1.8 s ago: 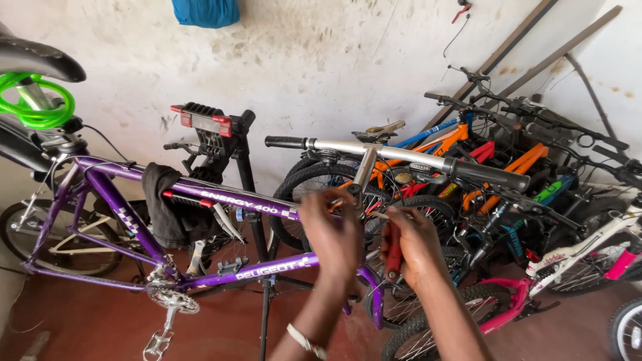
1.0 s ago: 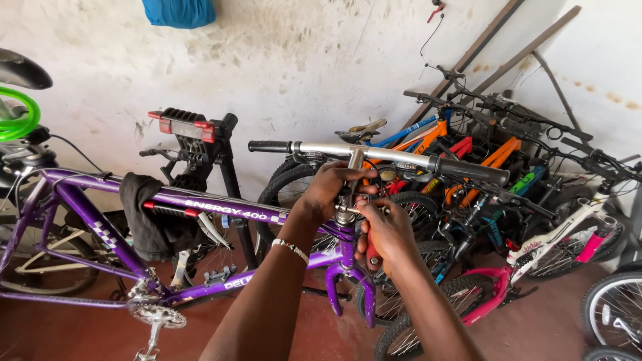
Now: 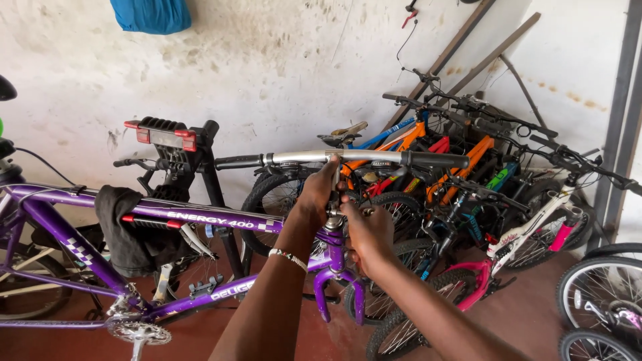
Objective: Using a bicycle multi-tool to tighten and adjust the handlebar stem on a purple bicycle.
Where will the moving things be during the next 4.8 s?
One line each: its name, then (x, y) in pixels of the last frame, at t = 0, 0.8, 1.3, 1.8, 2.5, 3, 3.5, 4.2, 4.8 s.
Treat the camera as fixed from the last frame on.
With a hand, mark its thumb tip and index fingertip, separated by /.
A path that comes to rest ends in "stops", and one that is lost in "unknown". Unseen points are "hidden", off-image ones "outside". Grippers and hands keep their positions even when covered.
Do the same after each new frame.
red folding bicycle multi-tool: (350, 233) (352, 212) (356, 207) (371, 236) (351, 215) (348, 210) (359, 214) (380, 248) (373, 245)
purple bicycle's silver handlebar with stem and fork: (335, 155) (325, 159) (333, 154) (334, 155) (345, 154) (347, 154) (340, 154) (353, 156) (353, 157)
left hand: (335, 156)/(344, 179) (324, 154)/(337, 180) (330, 151)/(341, 180) (331, 150)/(344, 177) (342, 149)/(348, 179) (347, 147)/(350, 180) (338, 148)/(348, 179) (350, 148)/(355, 183) (350, 150)/(354, 184)
right hand: (344, 203)/(350, 219) (362, 199)/(352, 221) (359, 192)/(362, 209) (351, 195)/(346, 210) (348, 204)/(359, 222) (346, 207)/(356, 219) (356, 214)/(355, 219) (348, 212)/(356, 222) (347, 216)/(350, 222)

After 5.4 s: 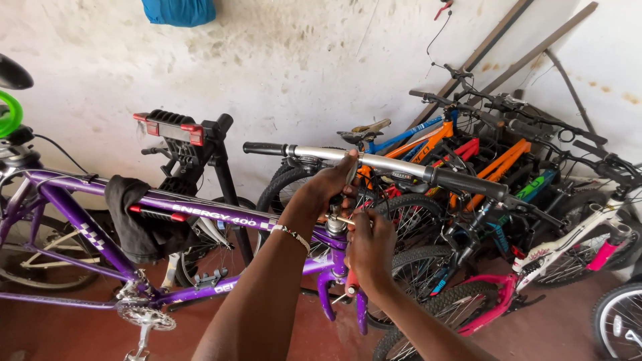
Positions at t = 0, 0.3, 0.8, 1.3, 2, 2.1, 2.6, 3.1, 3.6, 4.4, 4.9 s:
red folding bicycle multi-tool: (353, 269) (366, 225) (369, 226) (396, 250) (398, 244) (393, 248) (382, 258) (366, 260) (368, 217) (387, 271) (354, 270)
purple bicycle's silver handlebar with stem and fork: (354, 157) (358, 156) (354, 155) (344, 155) (350, 156) (351, 154) (353, 156) (339, 156) (346, 155) (357, 155) (361, 156)
left hand: (352, 149)/(357, 182) (355, 148)/(359, 185) (352, 146)/(357, 181) (341, 148)/(354, 179) (347, 149)/(357, 179) (349, 148)/(358, 178) (351, 149)/(360, 180) (336, 150)/(349, 180) (344, 149)/(351, 177) (353, 145)/(359, 180) (358, 147)/(361, 183)
right hand: (357, 217)/(348, 229) (350, 211)/(350, 226) (347, 217)/(349, 226) (355, 211)/(358, 225) (355, 211)/(359, 218) (356, 211)/(359, 219) (348, 209)/(353, 222) (364, 204)/(356, 226) (348, 213)/(359, 215) (349, 215)/(356, 236) (341, 209)/(343, 228)

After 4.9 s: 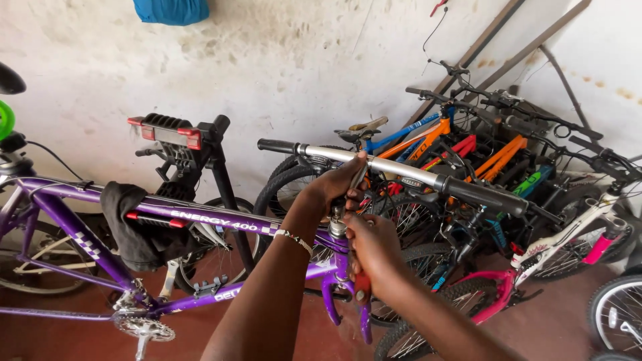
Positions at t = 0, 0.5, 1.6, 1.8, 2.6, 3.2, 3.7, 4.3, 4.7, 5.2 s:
red folding bicycle multi-tool: (361, 279) hidden (354, 233) (375, 269) (352, 230) (379, 275) (353, 246) (362, 254) (362, 253) (399, 224)
purple bicycle's silver handlebar with stem and fork: (365, 160) (369, 161) (358, 163) (355, 162) (348, 165) (356, 165) (362, 170) (372, 175) stops
left hand: (363, 152)/(366, 188) (370, 153)/(359, 189) (356, 151)/(362, 187) (353, 153)/(363, 187) (342, 235)/(329, 197) (340, 231)/(334, 202) (340, 233)/(337, 205) (334, 233)/(337, 207) (340, 234)/(337, 206) (343, 233)/(338, 205)
right hand: (347, 215)/(349, 235) (337, 227)/(343, 214) (350, 249)/(350, 235) (348, 223)/(343, 242) (353, 232)/(358, 229) (345, 228)/(345, 248) (338, 253)/(343, 248) (353, 258)/(352, 253) (335, 265)/(348, 233) (357, 248)/(350, 244)

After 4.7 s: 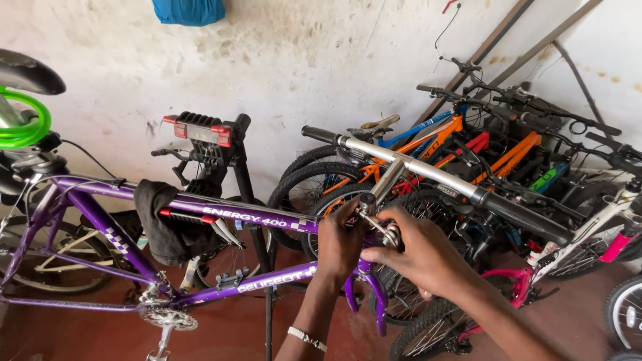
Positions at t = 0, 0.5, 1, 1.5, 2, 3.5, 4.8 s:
red folding bicycle multi-tool: (395, 241) (431, 212) (406, 263) (385, 232) (406, 262) (400, 253) (418, 227)
left hand: (372, 223)/(368, 196) (376, 221)/(370, 194) (366, 218)/(374, 206) (369, 222)/(375, 213) (370, 229)/(362, 220) (379, 222)/(388, 226) (388, 246)/(388, 242)
right hand: (370, 252)/(380, 222) (390, 236)/(382, 232) (399, 219)/(373, 225) (380, 238)/(380, 244) (405, 218)/(390, 234) (428, 230)/(413, 259) (425, 172)/(411, 188)

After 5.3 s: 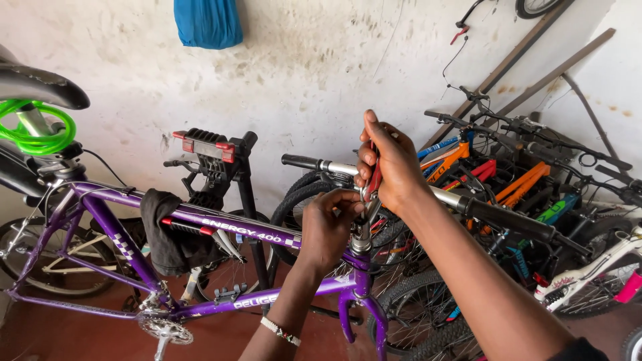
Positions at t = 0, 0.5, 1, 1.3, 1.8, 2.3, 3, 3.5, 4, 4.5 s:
red folding bicycle multi-tool: (372, 178) (369, 165) (365, 165) (367, 169) (369, 163) (379, 168) (370, 177) (360, 184) (333, 183) (327, 178)
purple bicycle's silver handlebar with stem and fork: (386, 180) (386, 180) (387, 179) (386, 179) (390, 181) (399, 186) (398, 185) (396, 187) (394, 187) (390, 184)
left hand: (363, 207)/(363, 202) (361, 209)/(362, 207) (372, 228)/(369, 211) (373, 229)/(363, 218) (376, 231)/(370, 227) (379, 233)/(374, 221) (378, 228)/(372, 227) (379, 231)/(370, 232) (388, 233)/(368, 243) (372, 234)/(363, 245)
right hand: (367, 111)/(364, 140) (348, 141)/(358, 147) (340, 157)/(348, 147) (344, 158)/(345, 175) (355, 143)/(355, 173) (358, 155)/(358, 179) (349, 152)/(354, 175) (331, 167)/(345, 186) (326, 197)/(327, 195) (317, 196)/(338, 169)

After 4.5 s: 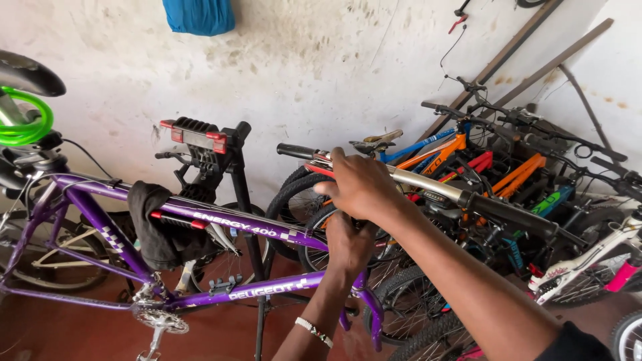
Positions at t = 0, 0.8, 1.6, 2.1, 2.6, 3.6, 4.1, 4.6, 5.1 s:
red folding bicycle multi-tool: (325, 167) (321, 171) (320, 166) (332, 163) (332, 168) (327, 217) (342, 232) (358, 214) (372, 228)
purple bicycle's silver handlebar with stem and fork: (392, 172) (388, 169) (381, 165) (391, 171) (401, 176) (433, 202) (436, 204) stops
left hand: (373, 225)/(363, 236) (378, 224)/(372, 233) (404, 246)/(400, 242) unknown
right hand: (316, 185)/(337, 158) (316, 184)/(329, 166) (320, 180)/(335, 173) (320, 171)/(340, 169) (329, 179)/(334, 173) (317, 238)/(326, 223) (339, 241)/(337, 235) (355, 268)/(365, 252) (364, 259)/(354, 247)

